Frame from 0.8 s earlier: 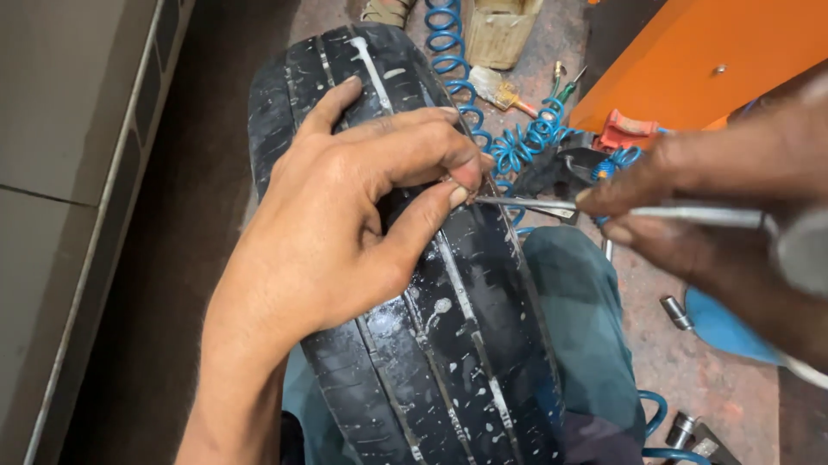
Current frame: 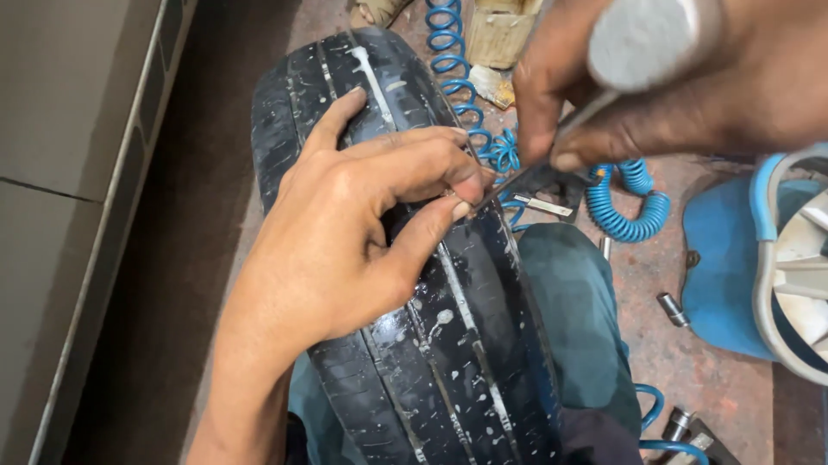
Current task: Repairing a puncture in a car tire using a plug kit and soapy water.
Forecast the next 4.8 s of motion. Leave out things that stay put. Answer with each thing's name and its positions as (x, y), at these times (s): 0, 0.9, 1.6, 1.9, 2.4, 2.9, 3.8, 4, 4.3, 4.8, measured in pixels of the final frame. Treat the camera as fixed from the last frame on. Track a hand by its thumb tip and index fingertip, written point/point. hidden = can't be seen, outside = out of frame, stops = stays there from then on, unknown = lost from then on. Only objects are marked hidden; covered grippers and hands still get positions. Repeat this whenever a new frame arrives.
metal T-handle tire plug tool: (589, 110) (772, 113) (675, 234) (673, 233) (668, 234) (667, 228) (686, 142) (674, 188) (626, 315) (582, 309)
left hand: (460, 206)/(469, 191) (446, 206)/(455, 176) (446, 203)/(452, 185) (447, 201)/(452, 182) (443, 203)/(452, 172) (446, 201)/(458, 176) (459, 194)/(467, 174) (452, 186)/(463, 156) (467, 189)/(475, 157) (460, 184)/(473, 150)
right hand: (567, 161)/(541, 140) (668, 186)/(631, 157) (619, 242)/(599, 208) (613, 233)/(600, 204) (610, 234)/(598, 206) (602, 242)/(587, 212) (675, 144)/(654, 150) (695, 158)/(677, 161) (579, 275)/(582, 258) (551, 274)/(556, 251)

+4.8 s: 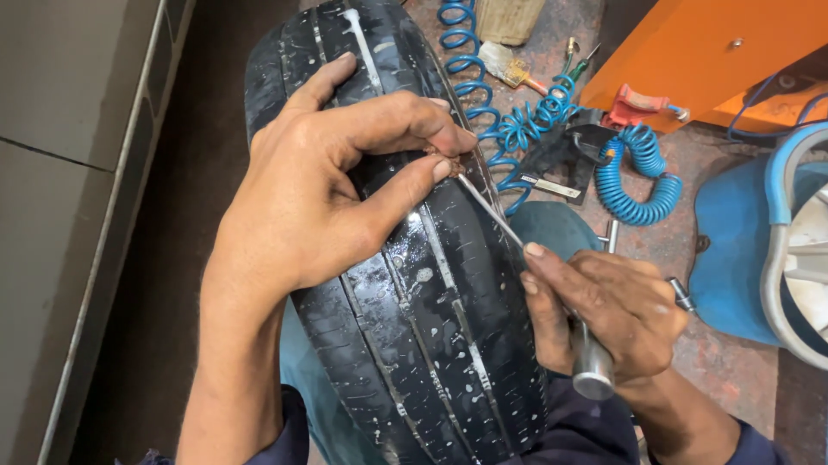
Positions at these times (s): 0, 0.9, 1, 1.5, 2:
metal T-handle tire plug tool: (563, 300) (562, 296) (561, 297) (588, 272) (657, 173)
right hand: (535, 264)/(538, 241) (533, 261)/(539, 242) (532, 262)/(537, 242) (558, 235)/(563, 217) (584, 198)/(572, 164)

